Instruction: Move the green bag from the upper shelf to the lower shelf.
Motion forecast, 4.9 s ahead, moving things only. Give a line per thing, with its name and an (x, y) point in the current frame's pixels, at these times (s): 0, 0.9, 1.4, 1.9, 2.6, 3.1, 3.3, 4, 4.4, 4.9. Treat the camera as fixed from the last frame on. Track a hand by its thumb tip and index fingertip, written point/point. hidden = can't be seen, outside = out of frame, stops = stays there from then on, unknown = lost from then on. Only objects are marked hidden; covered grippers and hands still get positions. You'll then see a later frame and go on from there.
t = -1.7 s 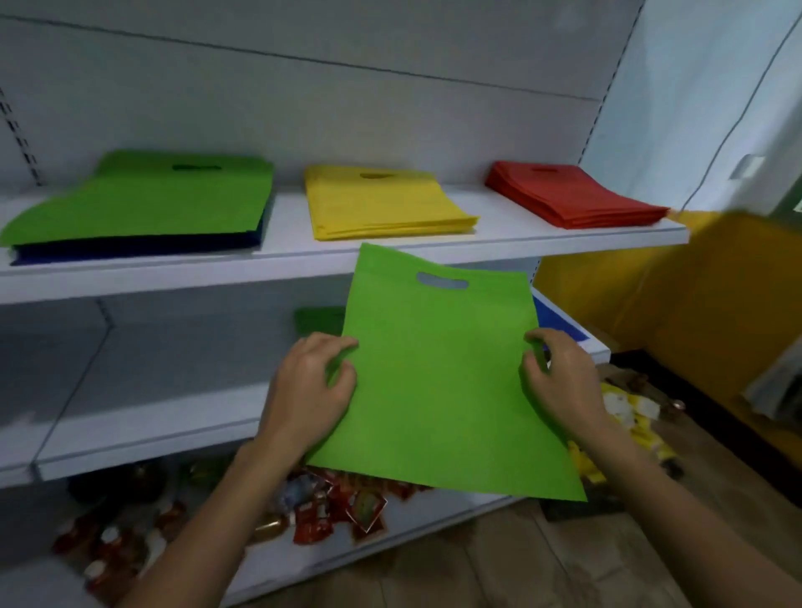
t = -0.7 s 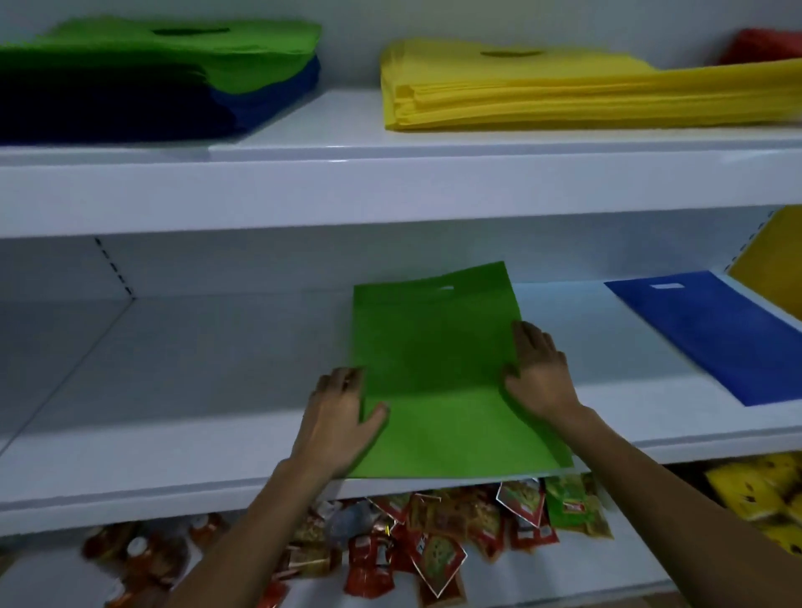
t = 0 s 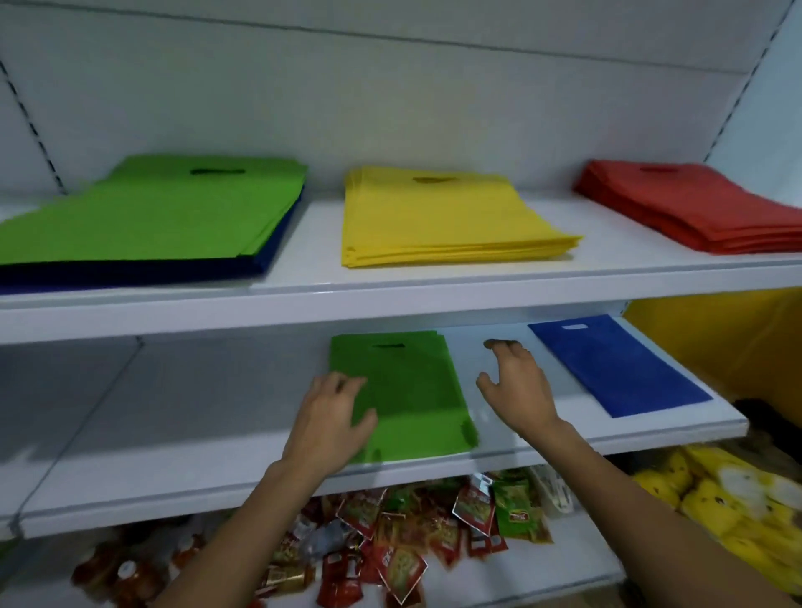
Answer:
green bag: (169, 208) (169, 208) (174, 221) (156, 206) (347, 256) (543, 532) (481, 530) (393, 405) stops
left hand: (375, 403)/(366, 367) (69, 204)/(77, 173) (60, 207)/(44, 188) (26, 194)/(32, 189) (182, 236)/(197, 216) (405, 544)/(414, 485) (359, 543)/(367, 497) (338, 430)/(331, 402) (342, 414)/(343, 388) (327, 389)/(341, 357)
right hand: (484, 368)/(488, 335) (316, 158)/(325, 148) (262, 196)/(277, 180) (251, 193)/(241, 177) (484, 216)/(493, 191) (687, 519)/(686, 479) (585, 505)/(583, 468) (452, 413)/(445, 382) (459, 395)/(457, 373) (553, 335)/(547, 309)

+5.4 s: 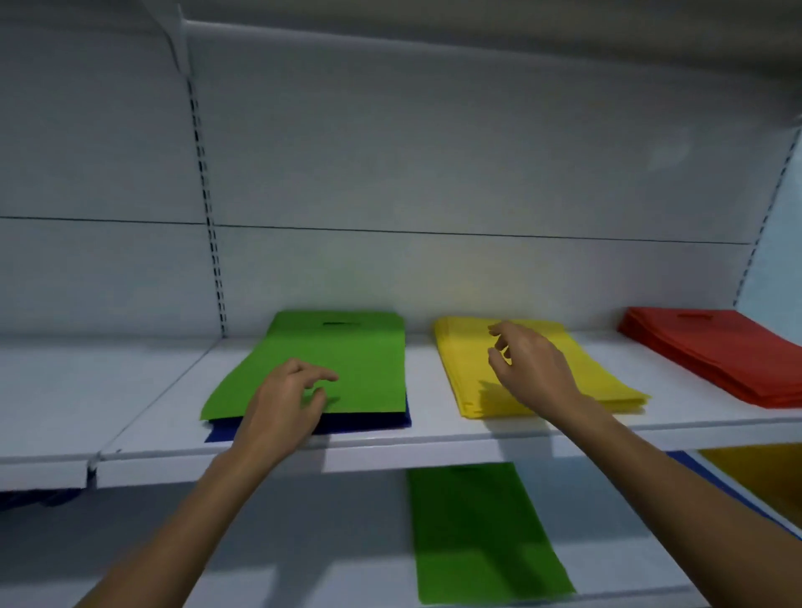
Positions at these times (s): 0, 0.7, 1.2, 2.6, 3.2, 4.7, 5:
green bag: (328, 359) (323, 368) (317, 360) outside (500, 559) (460, 522) (460, 522)
left hand: (317, 387)/(334, 372) (248, 369)/(246, 356) (238, 362)/(244, 349) outside (436, 577)/(424, 562) (449, 477)/(449, 453) (312, 388)/(320, 371)
right hand: (493, 343)/(492, 328) (391, 351)/(393, 344) (383, 347)/(377, 331) outside (569, 550)/(562, 520) (583, 414)/(575, 375) (457, 347)/(456, 324)

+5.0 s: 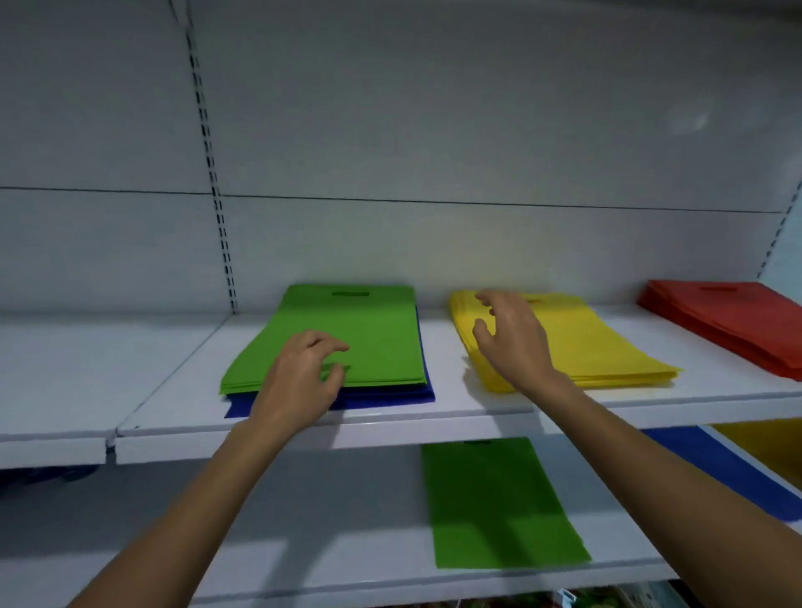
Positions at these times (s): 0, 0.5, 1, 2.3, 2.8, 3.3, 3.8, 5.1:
green bag: (345, 333) (336, 335) (338, 334) outside (564, 560) (486, 499) (487, 507) (487, 507)
left hand: (334, 363)/(342, 345) (264, 339)/(262, 326) (255, 336)/(267, 323) outside/(647, 575) (497, 580)/(486, 537) (453, 520)/(437, 497) (517, 513)/(512, 476) (266, 339)/(257, 325)
right hand: (484, 320)/(482, 296) (404, 320)/(416, 321) (405, 320)/(412, 324) outside (636, 545)/(632, 514) (538, 493)/(537, 479) (658, 482)/(652, 451) (406, 329)/(417, 332)

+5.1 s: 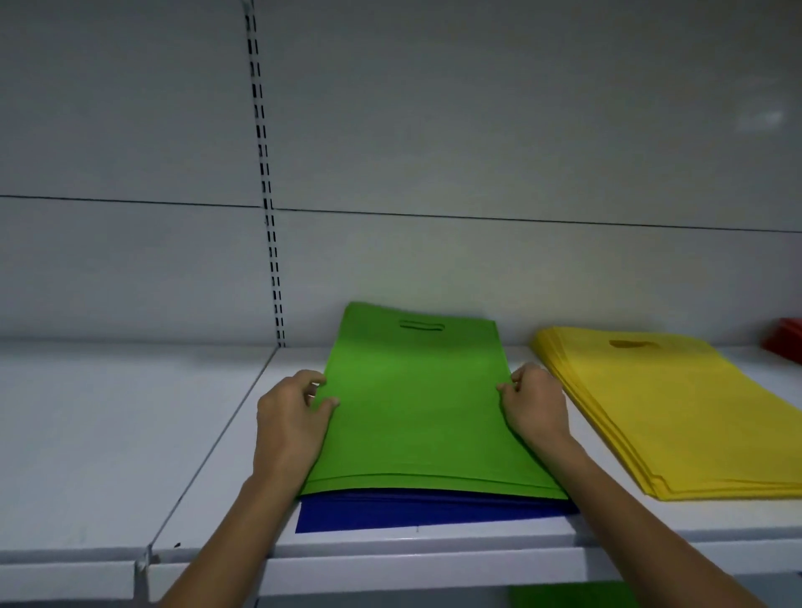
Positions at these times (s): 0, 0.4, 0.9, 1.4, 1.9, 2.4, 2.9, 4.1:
green bag: (420, 399) (415, 381) (495, 410) outside outside (590, 599) (580, 596) (580, 596)
green bag: hidden hidden (369, 346) (369, 346) (369, 346) (369, 346) (369, 346) (409, 395)
left hand: (333, 397)/(322, 378) (327, 387)/(328, 361) (382, 418)/(382, 388) outside outside outside/(526, 581) outside/(590, 593) (335, 405)/(318, 389)
right hand: (503, 383)/(516, 387) (511, 373)/(508, 369) (612, 388)/(602, 351) outside outside (654, 604)/(638, 553) outside/(741, 567) (499, 377)/(512, 363)

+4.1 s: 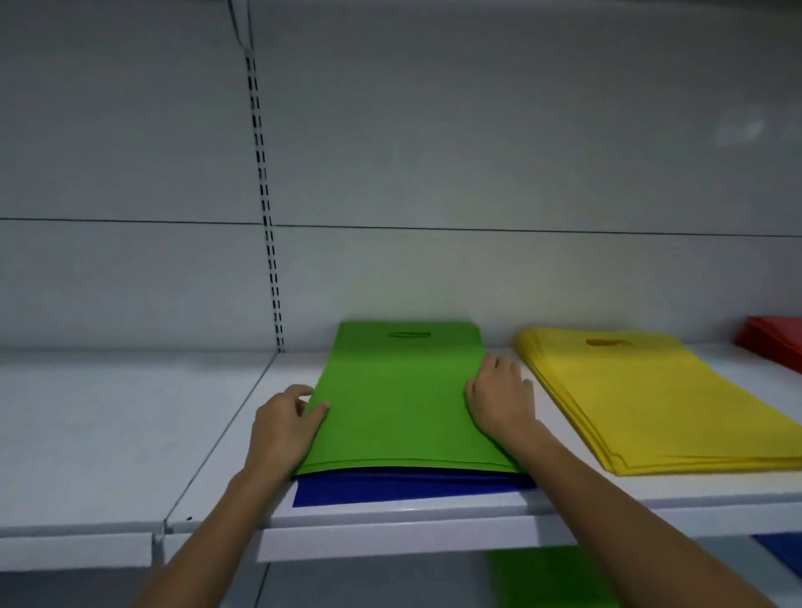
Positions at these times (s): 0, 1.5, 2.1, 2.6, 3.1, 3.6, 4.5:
green bag: (401, 395) (404, 373) (748, 556) outside outside (573, 579) (576, 591)
left hand: (329, 399)/(314, 386) (296, 405)/(322, 371) (666, 600)/(621, 529) outside outside/(531, 591) outside/(515, 600) (597, 597)/(579, 529)
right hand: (479, 372)/(491, 360) (484, 367)/(485, 337) outside outside outside/(669, 571) (640, 600)/(637, 574) (783, 478)/(764, 421)

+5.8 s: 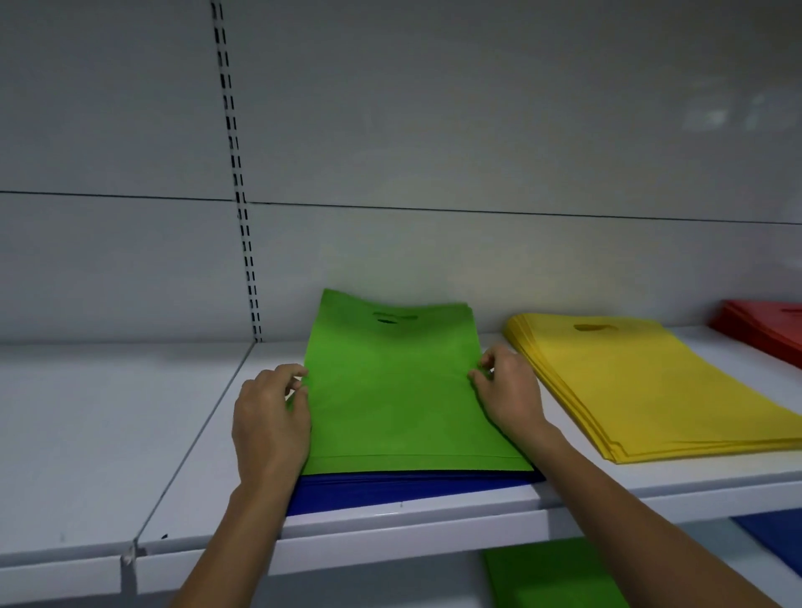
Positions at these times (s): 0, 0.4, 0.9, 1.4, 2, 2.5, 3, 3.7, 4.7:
green bag: (395, 382) (401, 376) (619, 442) outside (609, 601) (557, 557) stops
green bag: hidden hidden (380, 368) (380, 368) (380, 368) (380, 368) (380, 368) (380, 368) (391, 383)
left hand: (295, 392)/(302, 371) (292, 393)/(312, 367) (518, 439)/(505, 399) outside outside/(539, 585) (531, 594)/(500, 570) outside/(595, 571) (455, 450)/(453, 411) (308, 384)/(295, 372)
right hand: (473, 369)/(482, 366) (500, 381)/(481, 335) (749, 409)/(736, 369) outside (664, 592)/(668, 549) (609, 546)/(608, 527) (740, 561)/(729, 518) (628, 402)/(624, 369) (472, 351)/(480, 355)

